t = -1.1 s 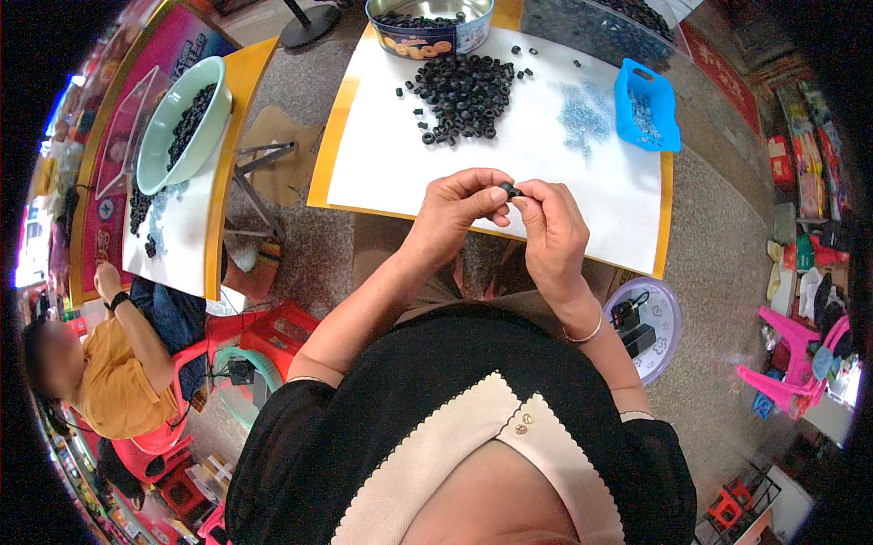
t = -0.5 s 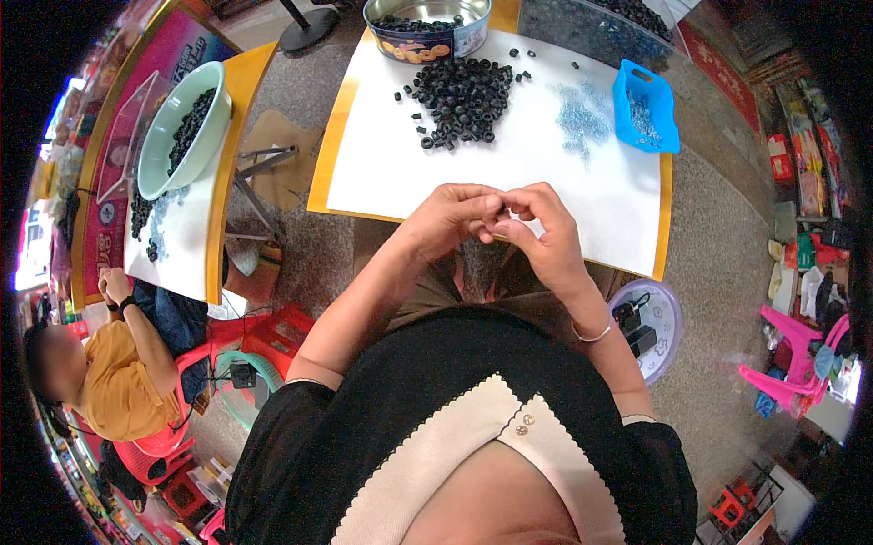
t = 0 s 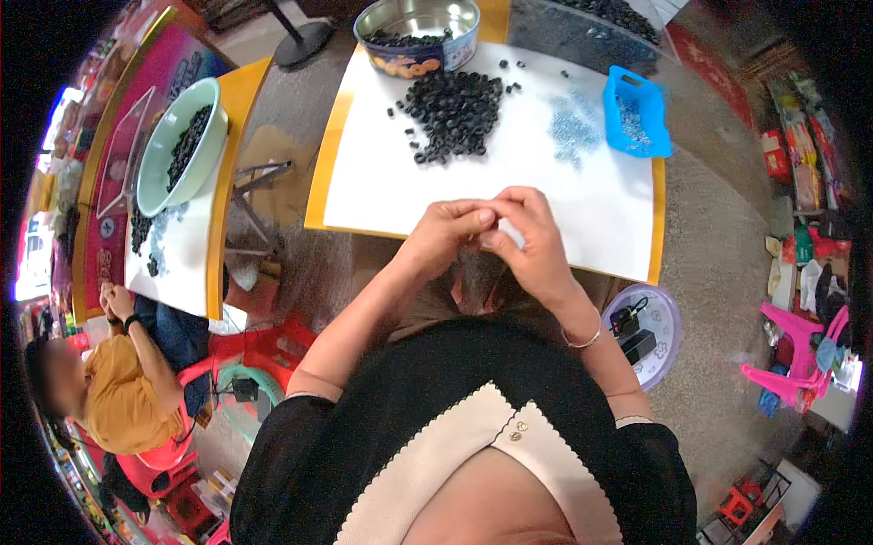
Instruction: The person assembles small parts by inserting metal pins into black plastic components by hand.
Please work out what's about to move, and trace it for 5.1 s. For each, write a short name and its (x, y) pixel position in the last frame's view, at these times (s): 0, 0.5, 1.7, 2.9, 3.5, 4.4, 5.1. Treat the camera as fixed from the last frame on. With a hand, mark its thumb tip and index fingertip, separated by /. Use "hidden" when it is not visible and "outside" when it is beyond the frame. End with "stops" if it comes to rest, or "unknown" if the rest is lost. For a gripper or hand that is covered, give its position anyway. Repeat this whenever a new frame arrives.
black plastic cap: hidden hidden hidden (488, 164) (481, 199) (501, 202) (505, 233)
left hand: (493, 209)/(502, 215) (501, 229)/(510, 233) (453, 203)/(479, 211) (460, 173)/(471, 170) (471, 195)/(484, 190) (492, 197)/(503, 196) (498, 223)/(511, 222)
right hand: (492, 234)/(493, 209) (505, 240)/(499, 213) (587, 11)/(588, 7) (495, 168)/(488, 157) (566, 191)/(568, 188) (562, 195)/(550, 187) (511, 227)/(517, 221)

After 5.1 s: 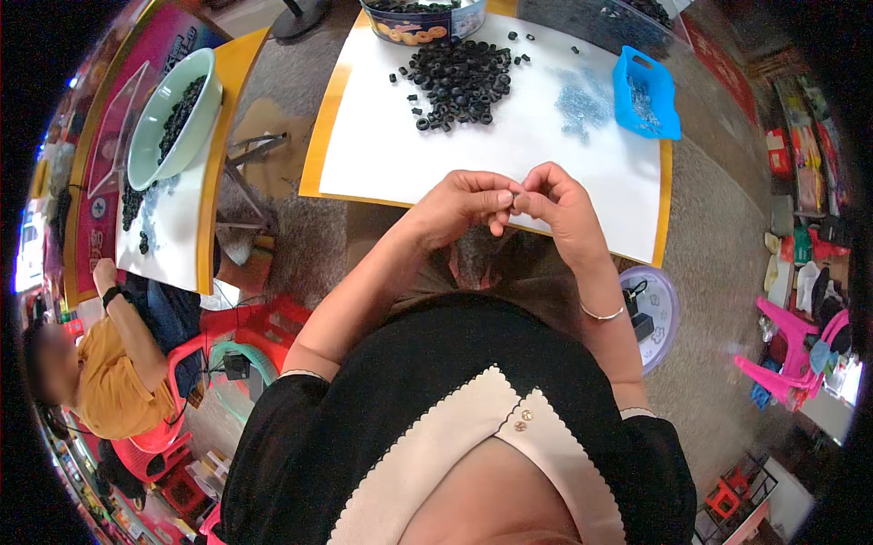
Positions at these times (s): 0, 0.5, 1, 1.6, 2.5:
black plastic cap: (513, 202) (458, 162) (436, 154) (469, 165) hidden
small black plastic insert: hidden hidden (461, 127) (480, 166) hidden
left hand: (507, 190)/(519, 191) (445, 159)/(465, 154) (423, 151)/(441, 144) (460, 163)/(473, 157) (482, 177)/(490, 177)
right hand: (521, 195)/(527, 189) (481, 132)/(479, 132) (462, 134)/(465, 126) (487, 173)/(487, 162) (491, 186)/(488, 175)

